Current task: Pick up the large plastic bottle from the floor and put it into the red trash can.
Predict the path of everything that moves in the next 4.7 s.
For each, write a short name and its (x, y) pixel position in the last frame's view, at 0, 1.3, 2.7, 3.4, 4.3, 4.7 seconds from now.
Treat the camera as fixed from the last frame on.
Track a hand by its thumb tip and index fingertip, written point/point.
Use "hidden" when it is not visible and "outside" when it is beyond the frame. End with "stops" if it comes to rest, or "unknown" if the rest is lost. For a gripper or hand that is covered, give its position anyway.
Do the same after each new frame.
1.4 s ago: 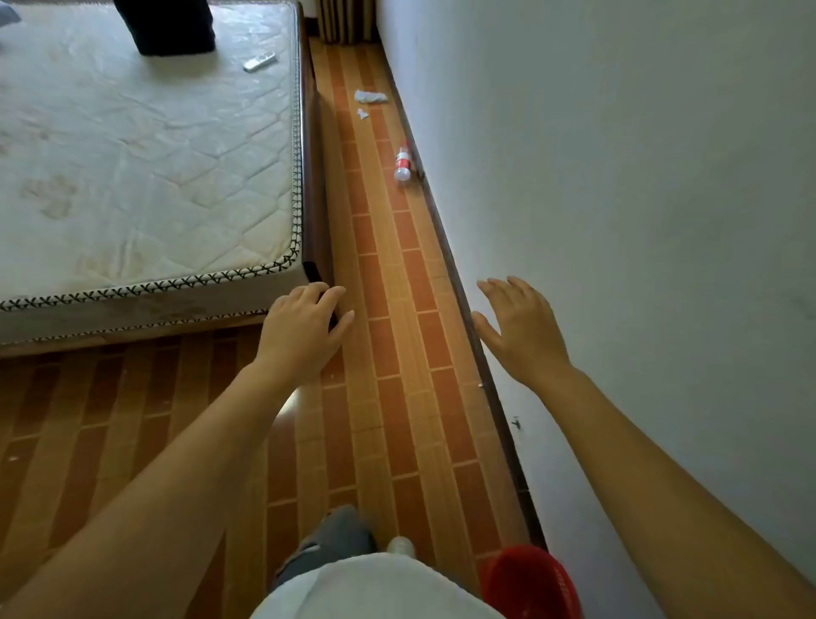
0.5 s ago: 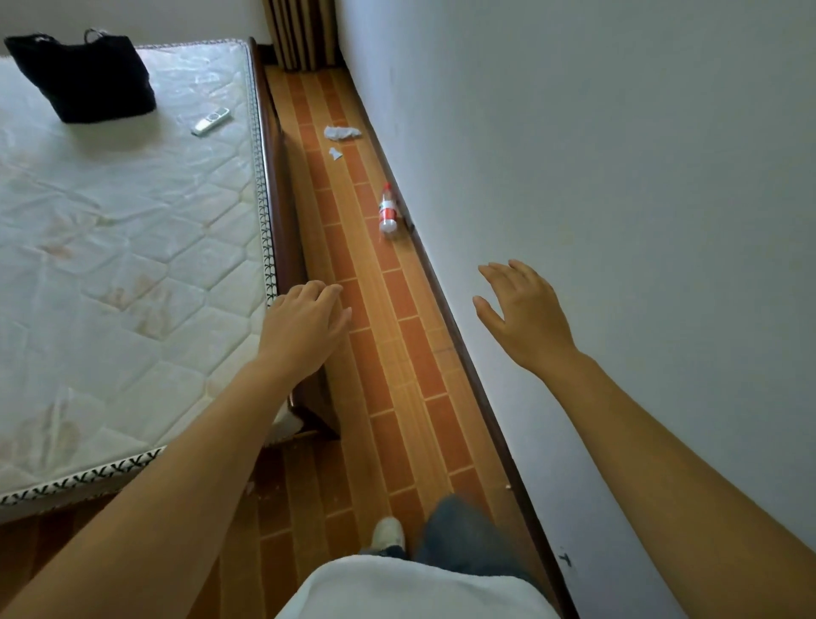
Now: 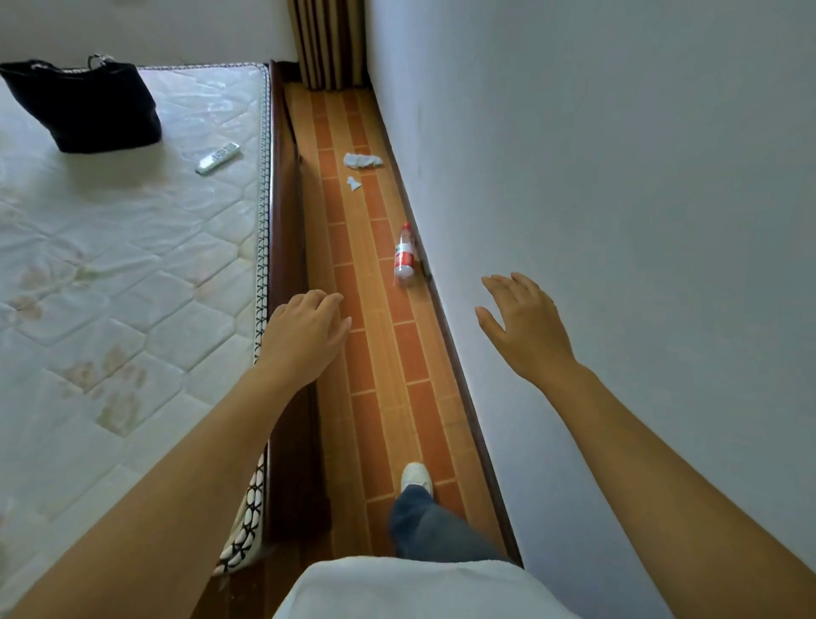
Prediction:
large clear plastic bottle with red label: (404, 254) (404, 254) (404, 254) (405, 254) (398, 244) (386, 233)
left hand: (347, 318)/(338, 294) (341, 93)/(339, 89) (381, 277)/(380, 264) (379, 293)/(377, 275) (377, 281)/(375, 272) (363, 227)/(364, 217)
right hand: (477, 307)/(487, 278) (407, 97)/(414, 92) (405, 258)/(413, 252) (395, 264)/(412, 260) (395, 263)/(408, 254) (386, 254)/(400, 239)

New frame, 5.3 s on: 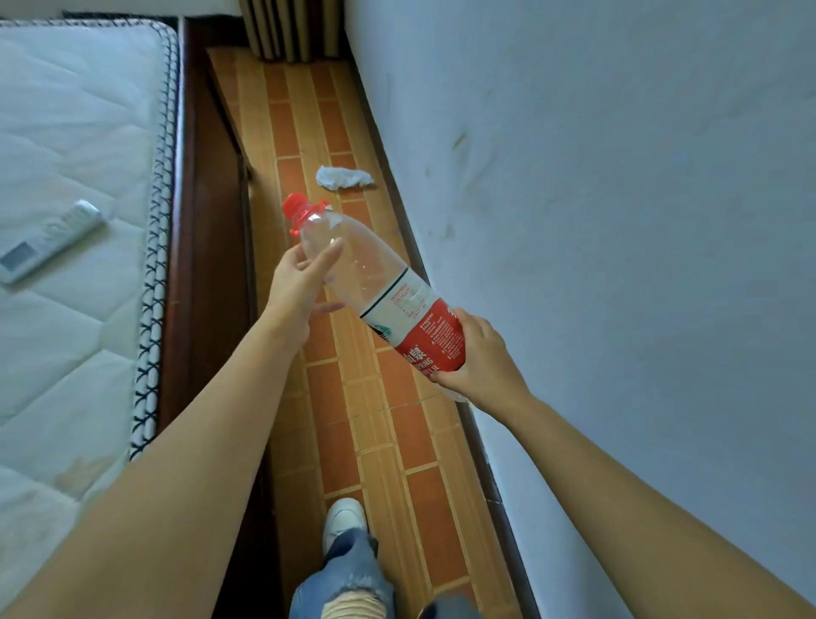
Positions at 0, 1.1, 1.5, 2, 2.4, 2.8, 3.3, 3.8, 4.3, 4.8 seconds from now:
right hand: (416, 371)/(449, 307) (344, 307)/(353, 248) unknown

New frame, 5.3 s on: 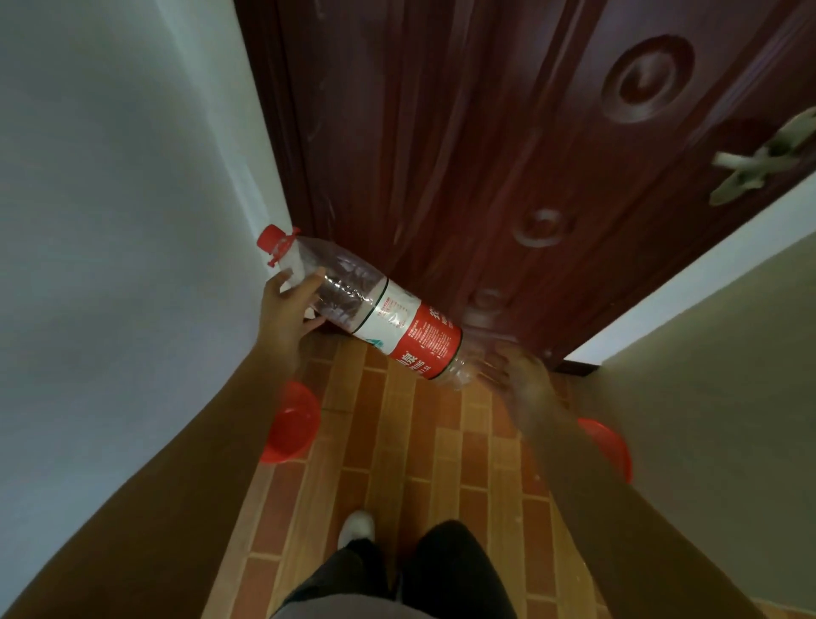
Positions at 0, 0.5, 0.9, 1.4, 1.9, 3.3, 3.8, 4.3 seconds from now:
large clear plastic bottle with red label: (376, 310) (350, 248) (289, 298) (231, 369) (248, 415) (265, 435) stops
left hand: (323, 274)/(296, 268) (306, 220)/(274, 236) (246, 293)/(209, 326) (173, 386)/(152, 428) (229, 432)/(209, 459) (262, 429)/(239, 449) (261, 426)/(237, 442) (274, 442)/(244, 468)
right hand: (496, 346)/(488, 342) (456, 226)/(447, 231) (377, 229)/(369, 238) (299, 275)/(295, 283) (293, 347)/(287, 350) (303, 396)/(284, 383) (303, 395)/(284, 382) (302, 391)/(287, 390)

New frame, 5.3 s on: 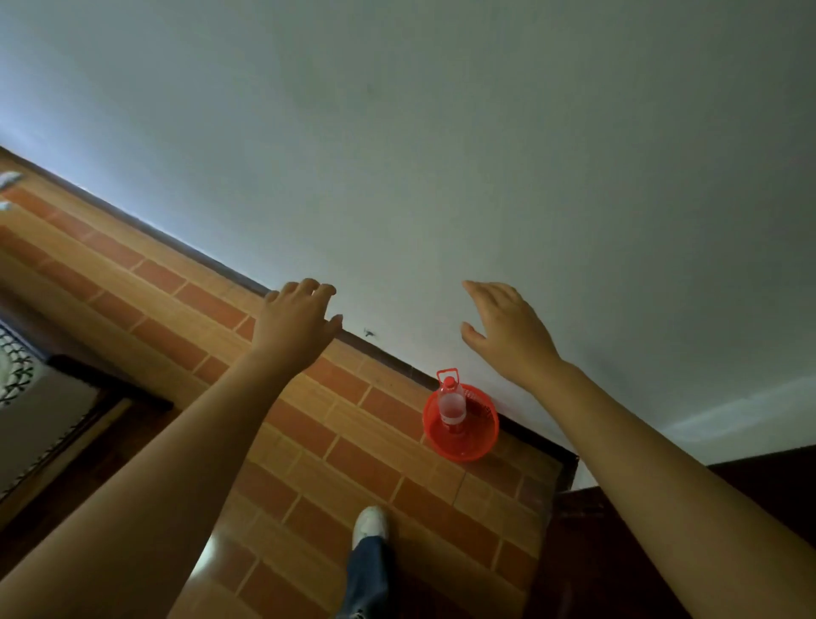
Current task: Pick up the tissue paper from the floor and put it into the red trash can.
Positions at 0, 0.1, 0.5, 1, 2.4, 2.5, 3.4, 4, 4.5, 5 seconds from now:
left hand: (342, 311)/(333, 282) (306, 307)/(293, 277) (95, 303)/(71, 270) outside outside outside outside outside outside outside
right hand: (463, 318)/(467, 275) (429, 311)/(433, 267) (265, 262)/(266, 226) (134, 218)/(128, 192) outside outside outside outside outside outside

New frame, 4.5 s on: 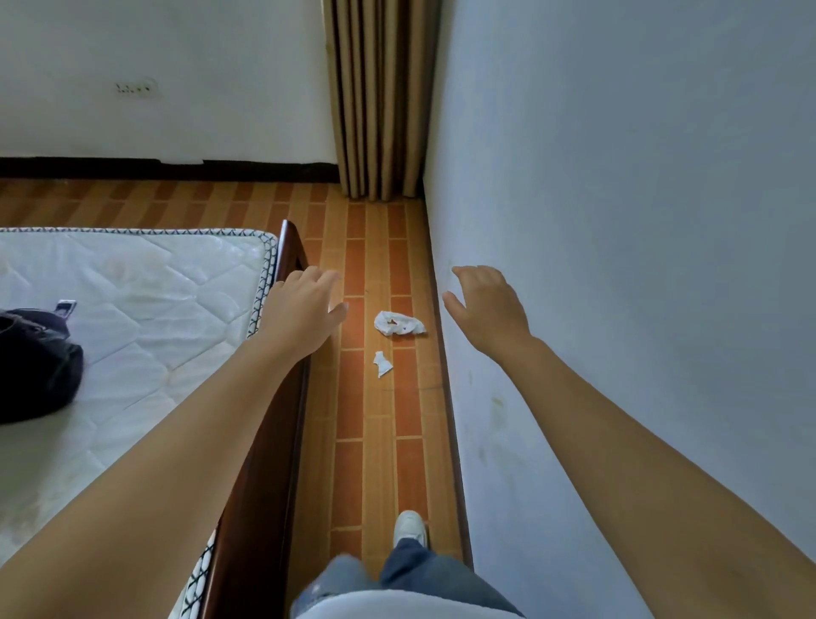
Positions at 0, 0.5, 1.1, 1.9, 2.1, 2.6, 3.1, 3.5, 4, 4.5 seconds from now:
small white tissue scrap: (383, 364) (383, 364) (383, 364) (383, 364) (383, 364) (384, 365) (382, 356) (371, 344) stops
left hand: (345, 299)/(336, 274) (341, 215)/(337, 198) (359, 202)/(360, 191) (372, 332)/(373, 319) (374, 344)/(377, 331) (381, 359)/(384, 348) (376, 350)/(375, 348) (363, 338)/(363, 339) stops
right hand: (447, 288)/(455, 269) (412, 208)/(421, 196) (408, 198)/(416, 187) (406, 328)/(412, 320) (406, 338)/(411, 328) (412, 342)/(416, 333) (404, 354)/(409, 343) (403, 348)/(408, 338) (388, 327)/(392, 321) (394, 325)/(395, 327)

